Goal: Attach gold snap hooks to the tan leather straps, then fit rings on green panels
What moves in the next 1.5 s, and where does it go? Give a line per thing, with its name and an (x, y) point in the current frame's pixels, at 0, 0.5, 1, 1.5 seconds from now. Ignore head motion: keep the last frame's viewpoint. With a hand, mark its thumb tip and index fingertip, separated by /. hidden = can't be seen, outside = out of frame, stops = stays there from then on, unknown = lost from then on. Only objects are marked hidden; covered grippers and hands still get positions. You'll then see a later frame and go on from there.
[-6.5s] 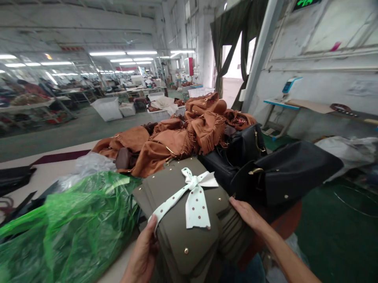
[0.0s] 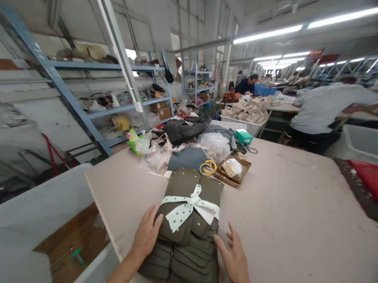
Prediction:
pale polka-dot ribbon: (192, 204) (195, 212) (185, 221) (189, 191)
left hand: (162, 214)/(161, 204) (191, 215)/(190, 200) (190, 207)/(189, 205) (185, 203)/(185, 196)
right hand: (217, 231)/(226, 219) (194, 232)/(197, 247) (197, 230)/(194, 218) (202, 202)/(200, 206)

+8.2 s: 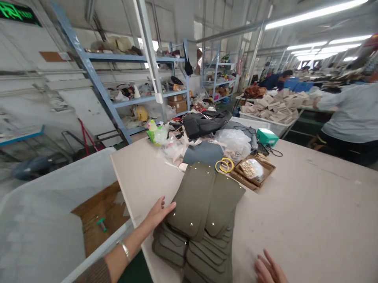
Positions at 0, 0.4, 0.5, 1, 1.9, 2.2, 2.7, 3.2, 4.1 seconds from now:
stack of olive green studded panels: (201, 216) (200, 206) (202, 204) (201, 204) (202, 209) (198, 207) (192, 210) (193, 208) (195, 200)
left hand: (174, 201)/(166, 197) (183, 191)/(182, 193) (183, 190)/(184, 194) (186, 191)/(188, 188) unknown

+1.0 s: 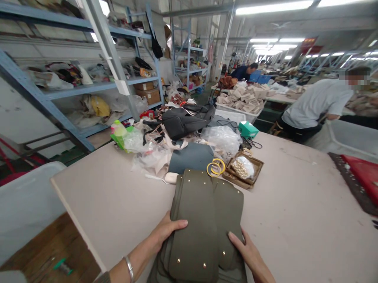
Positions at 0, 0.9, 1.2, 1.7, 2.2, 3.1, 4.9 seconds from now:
stack of olive green studded panels: (204, 230) (204, 230) (201, 235) (195, 242) (196, 238) (197, 227) (193, 235)
right hand: (232, 231)/(238, 226) (227, 232)/(237, 225) (228, 236)/(237, 225) (229, 241)/(238, 226) (230, 225)/(236, 219) (191, 242)/(191, 219) (225, 225)/(235, 213)

